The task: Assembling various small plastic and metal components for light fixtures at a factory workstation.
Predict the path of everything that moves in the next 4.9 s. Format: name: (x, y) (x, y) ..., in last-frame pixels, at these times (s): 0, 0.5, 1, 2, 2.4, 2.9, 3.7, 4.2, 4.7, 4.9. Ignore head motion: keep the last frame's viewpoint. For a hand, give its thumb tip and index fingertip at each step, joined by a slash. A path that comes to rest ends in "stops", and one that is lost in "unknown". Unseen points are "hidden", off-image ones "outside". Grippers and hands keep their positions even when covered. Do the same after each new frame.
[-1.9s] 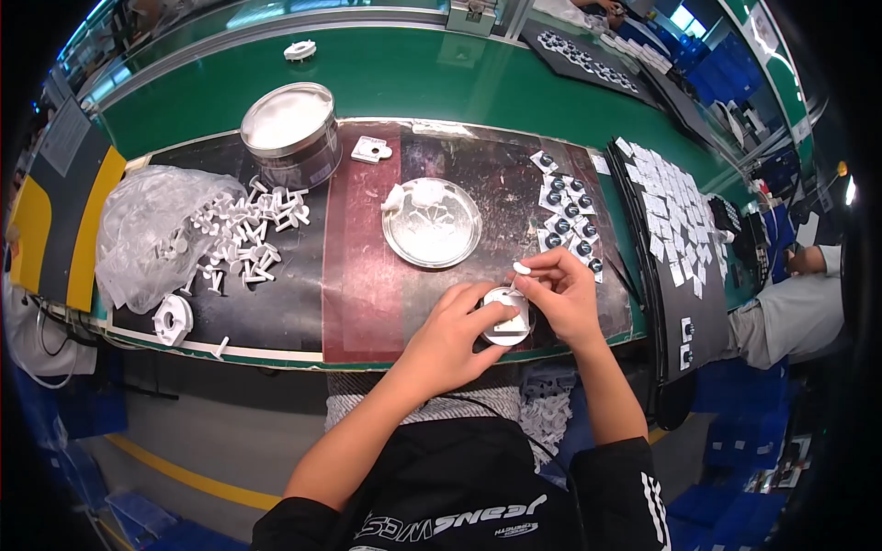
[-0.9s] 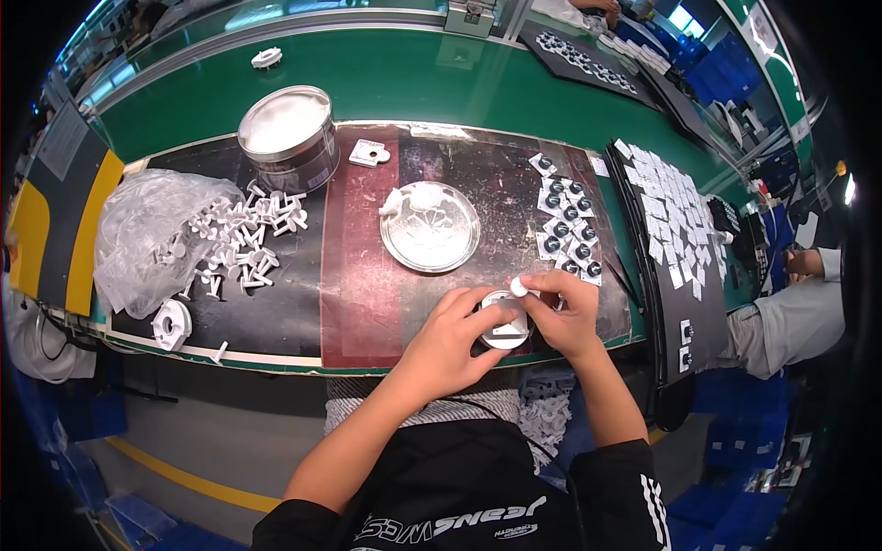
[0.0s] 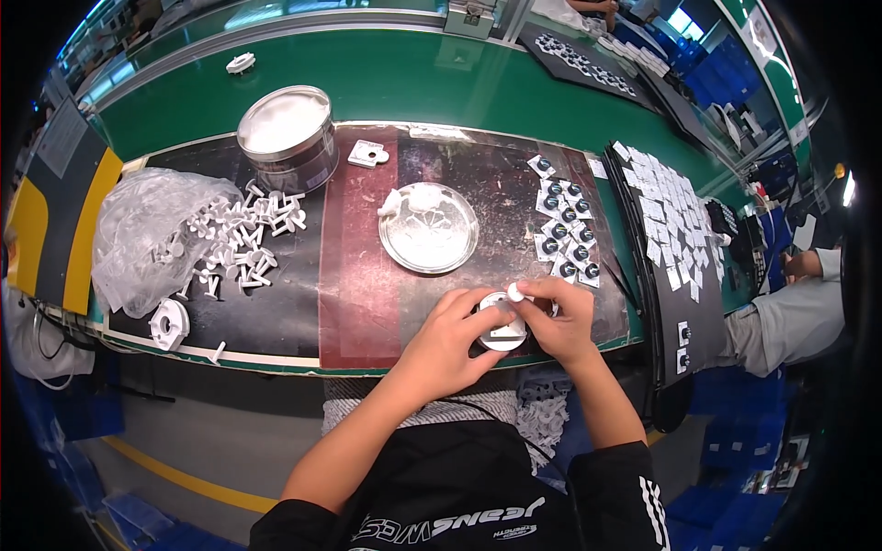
round white housing with square plate: (502, 324) (503, 324) (503, 323) (166, 67) (198, 60) stops
white plastic flat-headed pin: (515, 292) (508, 297) (510, 296) (264, 114) (214, 82) (214, 82) hidden hidden hidden hidden
round white plastic housing: (240, 63) (240, 63) (240, 63) (240, 63) (240, 63) (172, 22) outside (418, 311) (457, 318) (471, 322)
square LED plate with black lens: (591, 273) (591, 273) (591, 273) (591, 273) (591, 273) (591, 273) (591, 273) (591, 273) (591, 273) (569, 320)
left hand: (499, 352)/(507, 319) (498, 351)/(506, 319) (499, 352)/(508, 321) (246, 109)/(208, 95) (201, 93)/(182, 93) (181, 100)/(169, 90) (173, 45)/(171, 49) (376, 331)/(370, 299) (444, 357)/(436, 304) (450, 359)/(453, 293)
right hand: (517, 298)/(521, 284) (529, 294)/(512, 288) (539, 295)/(528, 282) (515, 329)/(506, 323) (522, 341)/(511, 334) (522, 352)/(515, 341) (491, 345)/(490, 334) (504, 318)/(503, 310) (547, 341)/(570, 310) (544, 339)/(565, 310)

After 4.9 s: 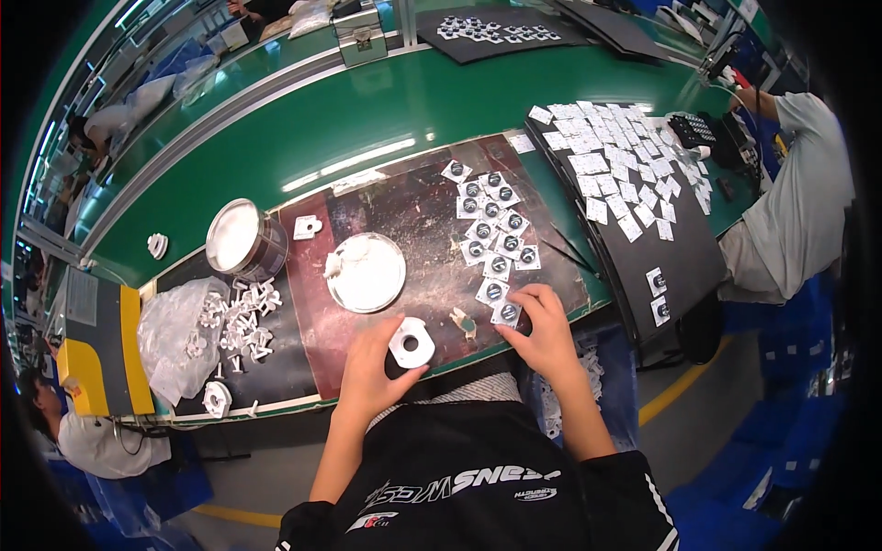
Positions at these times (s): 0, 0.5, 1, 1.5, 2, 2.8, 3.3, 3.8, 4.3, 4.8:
round white plastic housing: (411, 343) (445, 359) (440, 341) (443, 344) (423, 338) (409, 325) (409, 327) (409, 327) (406, 326) (420, 330)
square LED plate with black lens: (507, 314) (508, 312) (484, 320) (484, 324) (485, 328) (483, 331) (474, 391) (490, 397) (467, 350) (475, 333)
left hand: (420, 369)/(400, 320) (427, 348)/(411, 320) (445, 357)/(442, 334) (447, 374)/(421, 343) (446, 358)/(419, 338) (442, 351)/(413, 333) (472, 404)/(447, 378) (493, 404)/(480, 384) (434, 346)/(388, 306) (430, 352)/(426, 298)
right hand: (503, 330)/(514, 299) (503, 329)/(512, 296) (484, 338)/(494, 304) (485, 338)/(495, 311) (488, 348)/(499, 328) (503, 328)/(495, 320) (498, 391)/(478, 367) (510, 396)/(492, 374) (477, 367)/(484, 335) (478, 349)/(496, 313)

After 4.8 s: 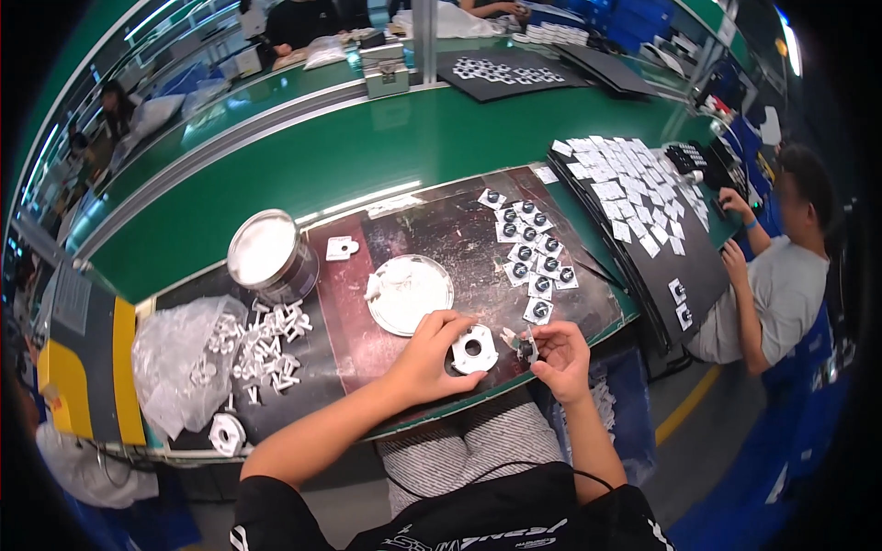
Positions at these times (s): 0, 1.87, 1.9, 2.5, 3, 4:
square LED plate with black lens: (529, 347) (468, 344) (468, 343) (471, 346) (467, 345) hidden
left hand: (478, 375)/(473, 318) (478, 374)/(465, 321) (478, 375)/(465, 322) (479, 379)/(465, 325) (478, 374)/(465, 322) (474, 352)/(473, 324)
right hand: (528, 367)/(542, 331) (486, 363)/(475, 345) (486, 364)/(475, 347) (488, 366)/(474, 349) (488, 365)/(471, 347) (322, 371)/(311, 365)

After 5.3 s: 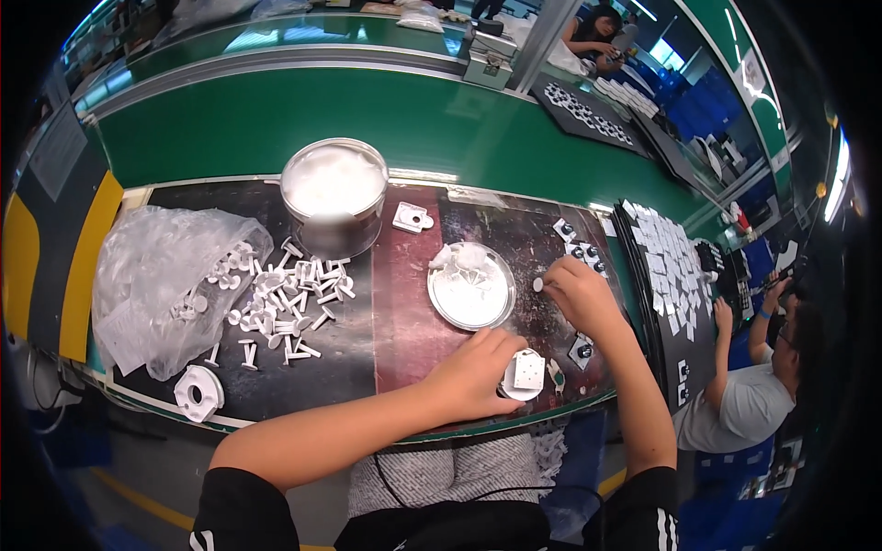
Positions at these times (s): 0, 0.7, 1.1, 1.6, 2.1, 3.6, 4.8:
round white plastic housing: (522, 376) (517, 377) (520, 378) (528, 374) (541, 372) (535, 368) (576, 376)
square LED plate with black lens: (528, 371) (522, 372) (525, 374) (532, 370) (546, 368) (542, 363) (580, 374)
white plastic flat-headed pin: (539, 285) (516, 273) (498, 264) (563, 333) (550, 337) (546, 335) (578, 356)
right hand: (545, 289)/(547, 281) (466, 262)/(465, 252) (504, 278)/(506, 256) (554, 341)/(558, 316) (538, 344)/(544, 328) (540, 340)/(543, 328) (548, 345)/(546, 323)

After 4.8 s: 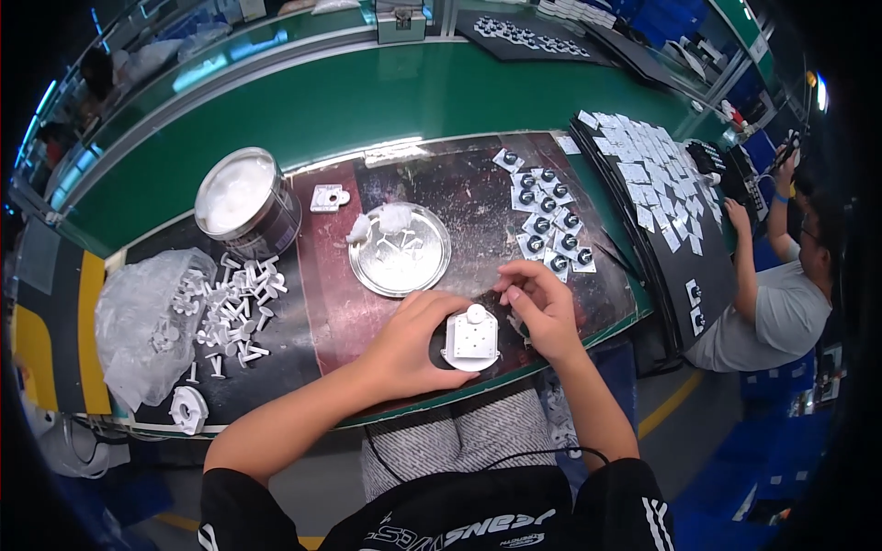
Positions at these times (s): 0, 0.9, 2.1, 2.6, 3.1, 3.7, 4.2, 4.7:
round white plastic housing: (471, 340) (380, 109) (322, 113) stops
square LED plate with black lens: (474, 337) (378, 101) (318, 105) stops
white plastic flat-headed pin: (475, 314) hidden (313, 94) (313, 94) (313, 94) hidden hidden hidden
round white plastic housing: (189, 409) (189, 409) (401, 335) (477, 308) (486, 341) (482, 341) (483, 333) (481, 333)
square LED plate with black lens: (693, 292) (693, 292) (693, 292) (693, 292) (693, 292) (688, 289) (614, 301) (541, 317)
left hand: (467, 374)/(469, 305) (387, 124)/(351, 82) (385, 317)/(410, 276) (467, 325)/(463, 263) (484, 365)/(476, 336) (482, 362)/(495, 319) (483, 358)/(492, 304) (484, 361)/(498, 300)
right hand: (508, 294)/(499, 270) (483, 304)/(470, 288) (490, 303)/(482, 284) (508, 303)/(502, 277) (552, 306)/(544, 297) (693, 293)/(706, 284) (621, 312)/(624, 293) (554, 319)/(549, 287)

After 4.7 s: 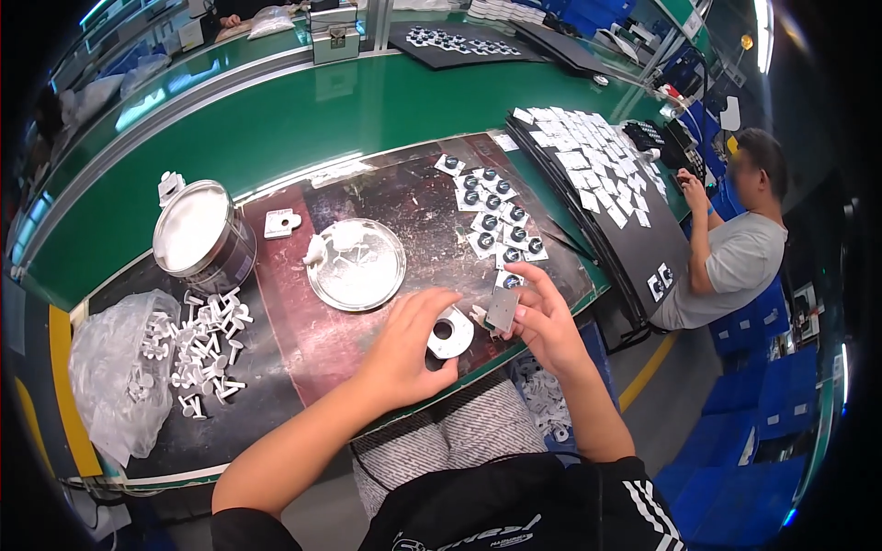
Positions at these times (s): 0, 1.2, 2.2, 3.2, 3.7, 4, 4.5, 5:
square LED plate with black lens: (502, 309) (481, 317) (483, 322) (497, 312) (478, 319) (456, 324) (454, 323) (469, 317)
left hand: (453, 359)/(457, 299) (451, 339)/(451, 316) (452, 364)/(444, 295) (461, 356)/(449, 281) (454, 353)/(441, 278) (453, 359)/(438, 282) (460, 356)/(443, 282) (469, 347)/(457, 287)
right hand: (515, 308)/(505, 279) (496, 311)/(488, 311) (489, 344)/(490, 316) (519, 304)/(495, 293) (486, 342)/(482, 308) (469, 344)/(460, 318) (468, 342)/(459, 324) (488, 339)/(476, 319)

